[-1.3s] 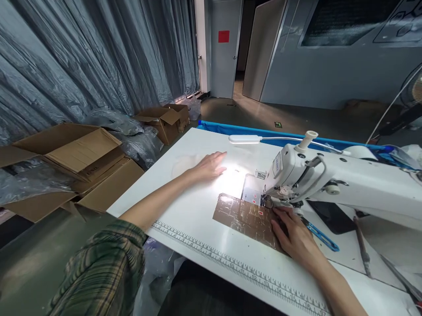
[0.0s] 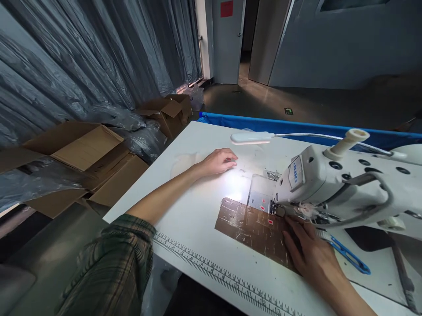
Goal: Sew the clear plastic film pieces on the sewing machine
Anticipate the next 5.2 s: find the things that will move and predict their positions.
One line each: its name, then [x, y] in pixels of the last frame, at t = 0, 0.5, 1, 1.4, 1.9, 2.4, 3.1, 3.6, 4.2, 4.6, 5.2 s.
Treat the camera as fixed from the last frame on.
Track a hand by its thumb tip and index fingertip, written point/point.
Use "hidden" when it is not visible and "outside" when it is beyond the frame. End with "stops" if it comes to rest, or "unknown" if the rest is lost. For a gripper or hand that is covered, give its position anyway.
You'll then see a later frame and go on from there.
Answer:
translucent film piece: [228, 170] [212, 178] [208, 183] [217, 186] [247, 239] [273, 240] [279, 239] [251, 226] stops
left hand: [236, 166]/[236, 165] [212, 182]/[205, 186] [206, 181]/[200, 187] [213, 184]/[213, 189] [253, 277]/[262, 279] [252, 255]/[259, 236] [255, 250]/[253, 240] [243, 228]/[245, 199] [246, 217]/[241, 189] [245, 210]/[238, 187] [245, 213]/[240, 190]
right hand: [285, 236]/[283, 218] [287, 237]/[281, 219] [287, 234]/[284, 221] [286, 235]/[284, 219] [287, 232]/[281, 220] [295, 239]/[298, 244] [298, 246]/[298, 237] [269, 239]/[258, 224] [281, 232]/[268, 217] [275, 234]/[262, 222] [280, 236]/[266, 219]

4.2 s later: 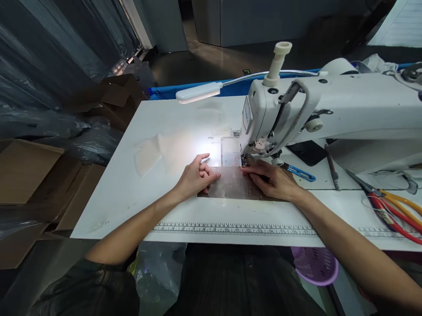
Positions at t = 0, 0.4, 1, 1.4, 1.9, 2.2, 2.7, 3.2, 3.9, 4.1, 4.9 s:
translucent film piece: [230, 182] [228, 182] [229, 182] [230, 182] [233, 177] [233, 167] [233, 168] [233, 168] [232, 167] [233, 166] [233, 162]
left hand: [221, 177]/[211, 156] [219, 172]/[209, 155] [220, 175]/[212, 157] [218, 171]/[212, 156] [241, 173]/[239, 172] [239, 168]/[241, 161] [238, 172]/[242, 162] [241, 174]/[241, 164] [240, 178]/[240, 174] [242, 174]/[241, 167] [238, 188]/[239, 185]
right hand: [252, 178]/[241, 170] [248, 181]/[236, 176] [252, 181]/[239, 173] [256, 189]/[242, 186] [255, 187]/[242, 185] [254, 182]/[243, 176] [253, 183]/[241, 177] [255, 182]/[242, 176] [254, 182]/[242, 175] [254, 181]/[240, 173] [260, 173]/[251, 168]

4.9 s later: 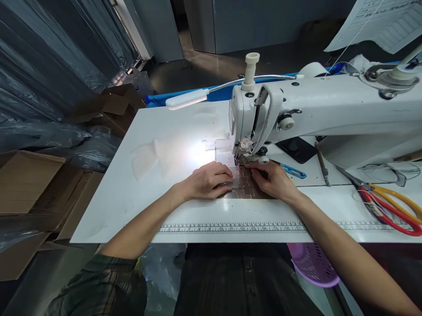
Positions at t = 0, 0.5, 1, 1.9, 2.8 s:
left hand: [231, 188]/[233, 184] [232, 189]/[235, 187] [231, 190]/[235, 190] [229, 192]/[234, 183] [230, 183]/[235, 169]
right hand: [253, 172]/[244, 168] [247, 180]/[238, 172] [248, 181]/[236, 175] [247, 178]/[236, 170] [246, 177]/[238, 169]

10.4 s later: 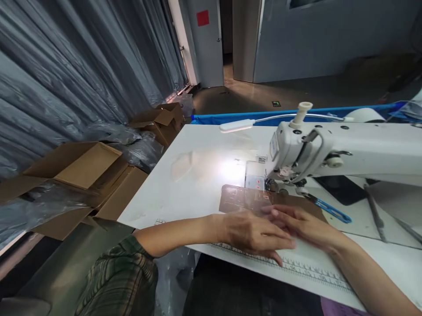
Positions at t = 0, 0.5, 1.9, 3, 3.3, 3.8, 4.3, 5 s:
translucent film piece: [257, 215] [275, 220] [263, 202] [254, 199] [256, 198] [255, 197] [256, 197] [255, 191]
left hand: [280, 254]/[288, 249] [263, 219]/[274, 217] [257, 195]/[254, 183] [253, 194]/[248, 180] [253, 198]/[249, 183] [256, 198]/[248, 183] [254, 191]/[249, 180] [261, 195]/[264, 185]
right hand: [271, 213]/[259, 215] [293, 239]/[277, 232] [277, 202]/[290, 204] [271, 205]/[262, 195] [274, 206]/[264, 193] [277, 206]/[266, 197] [278, 217]/[264, 210] [277, 208]/[265, 200]

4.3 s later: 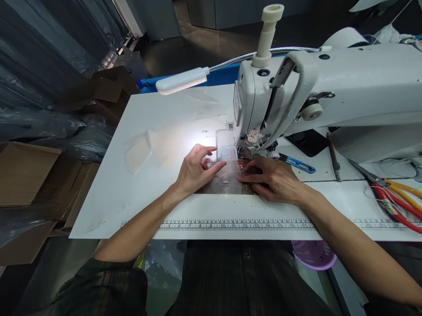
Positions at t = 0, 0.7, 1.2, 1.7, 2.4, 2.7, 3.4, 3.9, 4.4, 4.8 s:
translucent film piece: [228, 171] [228, 164] [229, 163] [229, 163] [229, 164] [229, 163] [230, 157] stops
left hand: [225, 165]/[219, 154] [234, 167]/[236, 155] [234, 168]/[238, 156] [236, 170]/[237, 155] [238, 174]/[234, 173] [237, 177]/[236, 169] [236, 165]/[235, 154] [235, 180]/[232, 179] [235, 175]/[236, 176] [236, 177]/[237, 175]
right hand: [252, 185]/[238, 182] [250, 177]/[238, 172] [250, 177]/[237, 172] [250, 177]/[238, 173] [251, 177]/[238, 173] [251, 177]/[237, 170] [252, 172]/[241, 162] [256, 166]/[248, 168] [241, 183]/[237, 178] [239, 184]/[235, 178]

